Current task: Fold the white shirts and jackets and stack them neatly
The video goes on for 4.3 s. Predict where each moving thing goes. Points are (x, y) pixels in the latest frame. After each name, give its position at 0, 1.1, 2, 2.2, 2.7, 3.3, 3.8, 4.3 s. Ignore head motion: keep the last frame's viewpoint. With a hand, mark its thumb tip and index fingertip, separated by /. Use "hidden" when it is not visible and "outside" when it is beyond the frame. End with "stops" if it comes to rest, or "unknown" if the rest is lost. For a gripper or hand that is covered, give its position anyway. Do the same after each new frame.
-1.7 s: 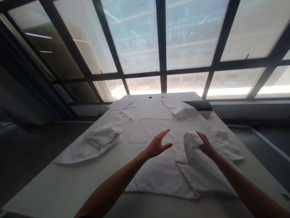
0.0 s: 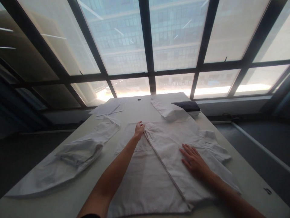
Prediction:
left hand: (146, 124)/(142, 122) outside/(200, 213) (217, 200)/(226, 193) (219, 201)/(229, 192) (209, 194)/(216, 180) (212, 205)/(221, 196) (210, 197)/(215, 189) (182, 159)/(186, 149)
right hand: (183, 160)/(179, 150) (224, 177)/(219, 172) (229, 175)/(227, 171) (231, 178)/(234, 172) (225, 179)/(219, 165) (246, 181)/(244, 165) (208, 172)/(198, 160) (202, 175)/(198, 161)

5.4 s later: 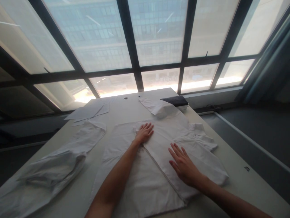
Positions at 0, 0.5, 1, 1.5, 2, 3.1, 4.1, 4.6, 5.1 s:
left hand: (153, 131)/(153, 125) (153, 132)/(153, 126) (145, 127)/(143, 122) (153, 131)/(152, 125) (146, 127)/(143, 122) (148, 129)/(143, 123) (153, 131)/(150, 125) (148, 128)/(147, 123) (153, 131)/(150, 125)
right hand: (171, 161)/(167, 149) (163, 161)/(160, 149) stops

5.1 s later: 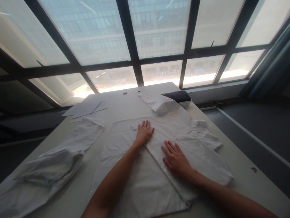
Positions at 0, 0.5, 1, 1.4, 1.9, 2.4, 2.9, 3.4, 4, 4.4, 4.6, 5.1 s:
left hand: (153, 128)/(150, 122) (153, 128)/(150, 121) (164, 139)/(164, 130) (164, 138)/(163, 129) (156, 131)/(153, 124) (151, 129)/(147, 123) (165, 137)/(161, 129) stops
right hand: (164, 159)/(161, 147) (164, 159)/(161, 147) (165, 158)/(162, 145) (165, 159)/(162, 145) (165, 158)/(162, 146) (165, 158)/(162, 146) (165, 158)/(163, 144) (166, 159)/(163, 144) (165, 159)/(163, 145) (199, 124)/(201, 120) (205, 126)/(208, 125) (206, 130)/(208, 132)

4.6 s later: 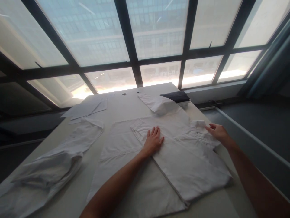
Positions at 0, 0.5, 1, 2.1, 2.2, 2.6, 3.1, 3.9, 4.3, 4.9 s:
left hand: (163, 137)/(160, 129) (163, 137)/(160, 129) (163, 137)/(160, 129) (163, 137)/(160, 129) (163, 137)/(160, 129) (163, 137)/(160, 129) (189, 136)/(190, 129) stops
right hand: (204, 126)/(207, 125) (205, 130)/(206, 133) (207, 124)/(202, 126) (185, 135)/(185, 125) (185, 135)/(185, 126) (185, 134)/(186, 125) (190, 132)/(188, 124) (195, 120)/(196, 116) (194, 132)/(191, 124) (199, 150)/(193, 138)

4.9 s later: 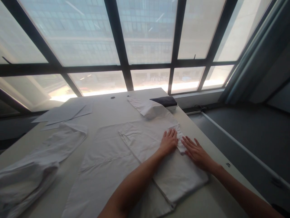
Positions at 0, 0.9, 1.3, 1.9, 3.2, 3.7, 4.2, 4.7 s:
left hand: (178, 139)/(177, 131) (187, 153)/(187, 140) (187, 153)/(187, 140) (182, 144)/(175, 132) (177, 139)/(171, 129) unknown
right hand: (186, 152)/(180, 141) (196, 159)/(198, 149) (194, 143)/(193, 135) (175, 132)/(175, 125) (178, 129)/(180, 124) (175, 132)/(175, 126) (177, 130)/(179, 124) (176, 130)/(175, 123)

